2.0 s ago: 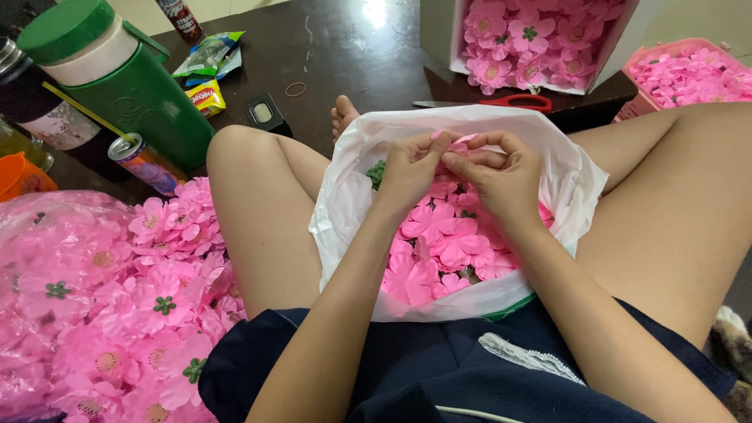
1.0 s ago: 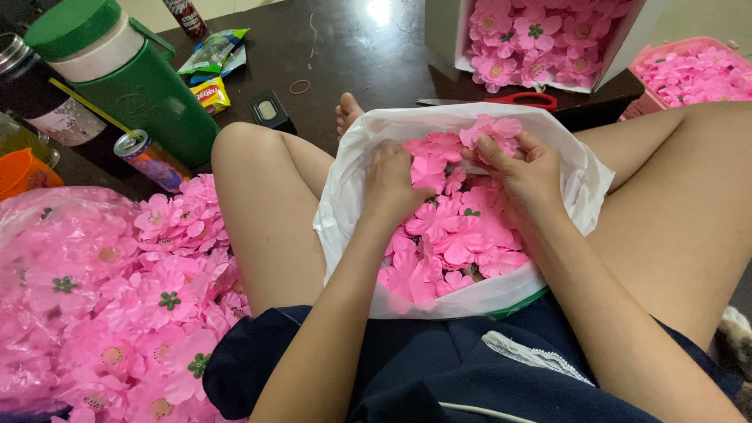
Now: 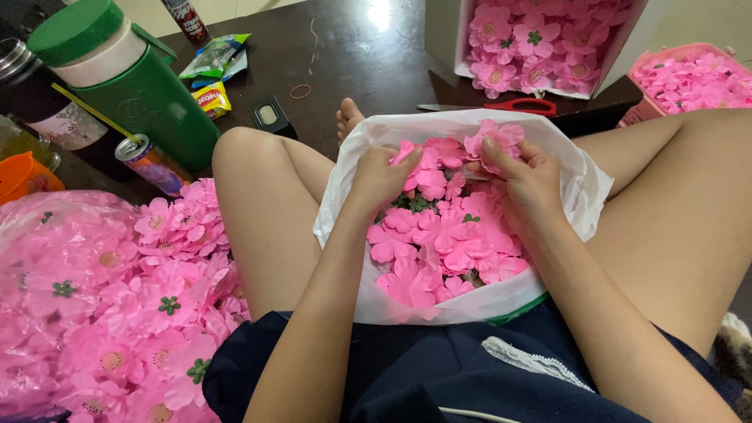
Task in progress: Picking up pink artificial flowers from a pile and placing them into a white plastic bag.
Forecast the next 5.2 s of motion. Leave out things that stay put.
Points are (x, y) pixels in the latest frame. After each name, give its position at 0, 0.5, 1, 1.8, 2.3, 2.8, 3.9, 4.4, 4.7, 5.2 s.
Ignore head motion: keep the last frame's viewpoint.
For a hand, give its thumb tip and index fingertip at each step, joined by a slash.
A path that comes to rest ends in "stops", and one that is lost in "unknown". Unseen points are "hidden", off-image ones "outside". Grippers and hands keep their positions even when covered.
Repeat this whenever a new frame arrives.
pink artificial flower with yellow center: (493, 140) (482, 147) (490, 145) (490, 144) (482, 146) (488, 146) (493, 149) (467, 156) (452, 172) (449, 167)
pink fabric petal layer: (405, 154) (421, 162) (422, 162) (443, 155) (442, 157) (446, 164) (457, 164) (433, 148) (442, 146) (442, 143)
left hand: (421, 153)/(410, 181) (439, 162)/(419, 188) (436, 162)/(418, 185) (454, 164)/(447, 156) (446, 162)/(429, 178) (458, 163)/(427, 182) (458, 166)/(460, 167) (428, 150)/(418, 146) (440, 157)/(435, 150) (438, 147)/(434, 147)
right hand: (487, 141)/(496, 142) (456, 161)/(483, 140) (461, 160)/(492, 140) (459, 155)/(492, 139) (455, 164)/(484, 144) (463, 159)/(493, 140) (469, 163)/(490, 151) (449, 168)/(455, 155) (430, 186)/(451, 158) (434, 181)/(450, 161)

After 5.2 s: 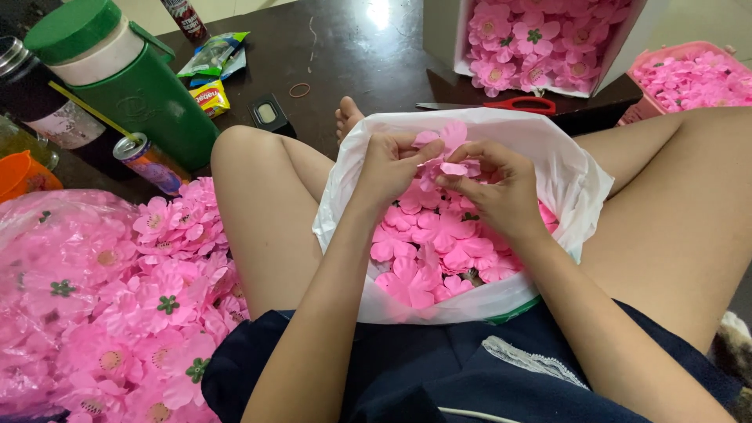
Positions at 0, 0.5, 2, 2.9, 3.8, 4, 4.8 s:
pink artificial flower with yellow center: (450, 165) (451, 158) (452, 174) (448, 188) (443, 181) (436, 169) (408, 174)
left hand: (439, 145)/(434, 145) (435, 146)/(436, 150) (429, 145)/(431, 174) (433, 149)/(421, 179) (430, 135)/(421, 174) (442, 142)/(422, 160) (406, 169)/(400, 167)
right hand: (435, 179)/(451, 159) (440, 167)/(467, 148) (451, 162)/(463, 140) (440, 179)/(446, 146) (474, 139)/(468, 136) (498, 126)/(481, 136) (468, 179)/(474, 167)

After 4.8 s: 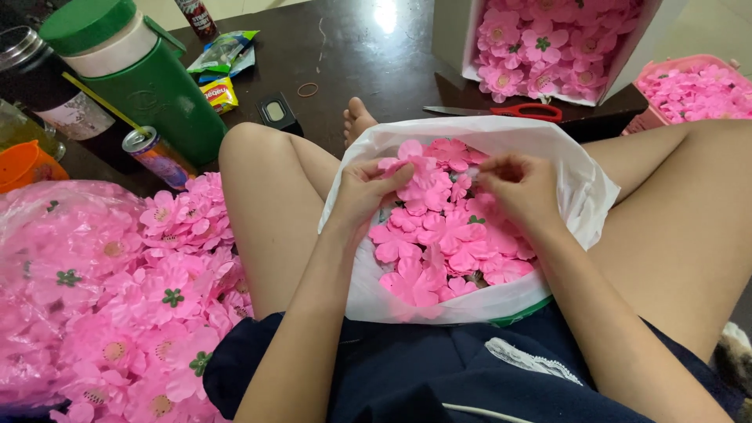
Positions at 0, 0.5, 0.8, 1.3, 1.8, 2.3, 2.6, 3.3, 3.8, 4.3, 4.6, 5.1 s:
pink artificial flower with yellow center: (416, 175) (413, 176) (415, 176) (445, 191) (446, 195) (441, 195) (441, 191) (441, 193) (444, 187) (446, 169) (447, 168) (445, 176)
small green plastic calyx: hidden hidden hidden (489, 150) (454, 175) (447, 177) (446, 177) (445, 179) hidden hidden hidden (456, 173)
left hand: (414, 169)/(407, 167) (410, 171)/(400, 168) (413, 173)/(403, 170) (420, 196)/(451, 186) (432, 200)/(461, 193) (430, 196)/(455, 193) (428, 195)/(456, 192) (422, 196)/(450, 190) (447, 200)/(433, 177) (436, 167)/(439, 162) (438, 180)/(435, 157) (437, 183)/(438, 177)
right hand: (475, 181)/(480, 170) (467, 200)/(466, 192) (471, 198)/(470, 195) (486, 157)/(492, 140) (461, 171)/(459, 161) (454, 180)/(451, 164) (455, 183)/(450, 167) (452, 188)/(446, 176) (456, 192)/(453, 179) (457, 181)/(461, 168) (455, 180)/(460, 161) (461, 175)/(460, 162)

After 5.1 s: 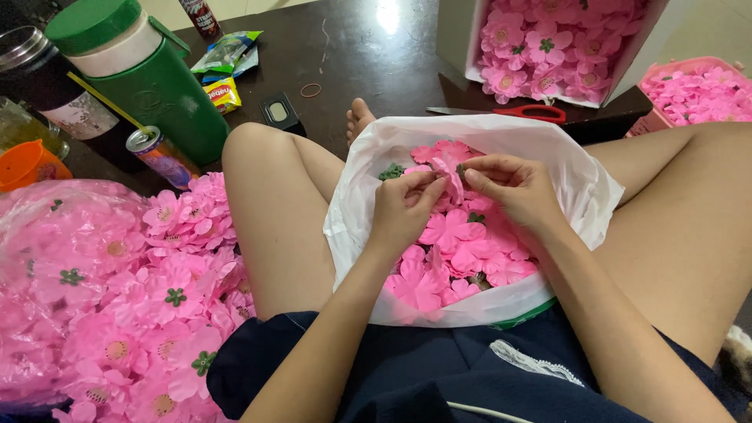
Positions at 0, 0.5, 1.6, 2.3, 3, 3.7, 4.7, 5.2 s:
pink artificial flower with yellow center: (449, 175) (449, 175) (453, 179) (468, 171) (472, 179) (469, 177) (471, 171) (460, 180)
left hand: (442, 182)/(442, 176) (448, 201)/(450, 178) (447, 180)/(458, 201) (460, 190)/(452, 188) (464, 177)/(469, 188) (468, 187)/(470, 197) (453, 199)/(458, 196) (457, 197)/(452, 194)
right hand: (465, 174)/(464, 161) (464, 178)/(465, 164) (471, 195)/(468, 167) (483, 176)/(481, 173) (485, 182)/(479, 169) (485, 171)/(485, 166) (486, 182)/(478, 164) (474, 184)/(466, 169)

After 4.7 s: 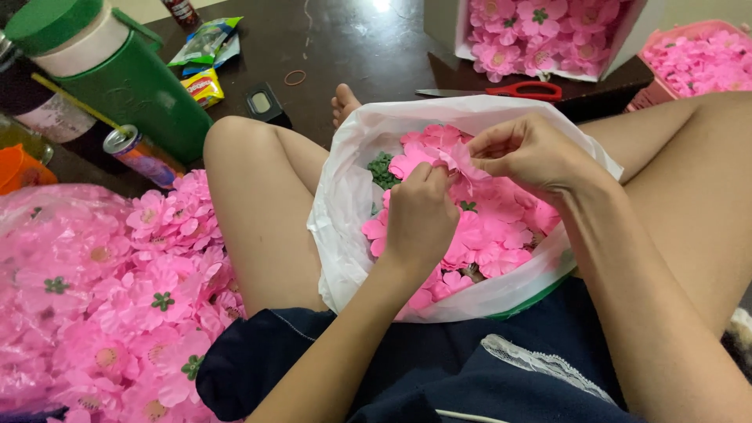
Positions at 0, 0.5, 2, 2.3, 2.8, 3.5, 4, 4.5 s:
pink artificial flower with yellow center: (459, 162) (449, 172) (453, 155) (457, 161) (459, 160) (454, 165) (449, 168) (439, 163)
left hand: (441, 192)/(446, 189) (446, 190)/(441, 187) (433, 141)/(459, 172) (416, 144)/(418, 156) (417, 144)/(429, 152) (419, 158)/(426, 164) (410, 150)/(418, 158) (417, 179)/(417, 176)
right hand: (475, 173)/(466, 154) (463, 176)/(454, 160) (445, 175)/(444, 148) (454, 173)/(458, 161) (458, 173)/(465, 165) (452, 162)/(455, 172) (453, 167)/(454, 172) (461, 143)/(447, 153)

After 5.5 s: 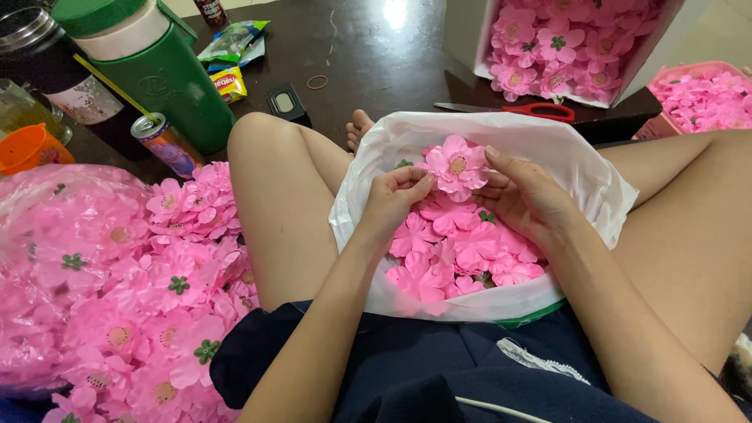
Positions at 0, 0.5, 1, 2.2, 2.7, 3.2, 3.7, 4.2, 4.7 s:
pink artificial flower with yellow center: (457, 166) (491, 161) (222, 272) stops
pink fabric petal layer: hidden hidden hidden hidden (421, 155) (449, 182) (425, 158) stops
small pale flower stamen: hidden hidden hidden hidden hidden hidden hidden (486, 160) (472, 175)
left hand: (432, 176)/(434, 178) (445, 186)/(446, 183) (448, 196)/(443, 178) (470, 220)/(432, 161) (415, 178)/(413, 170) (462, 197)/(456, 172) (458, 168)/(454, 169) (454, 169)/(452, 178) (458, 158)/(439, 190)
right hand: (493, 150)/(481, 161) (500, 151)/(517, 151) (436, 148)/(411, 149) (504, 159)/(500, 164) (491, 195)/(502, 185) (494, 180)/(499, 175) (515, 146)/(518, 137) (480, 162)/(483, 150) (483, 167)/(477, 172)

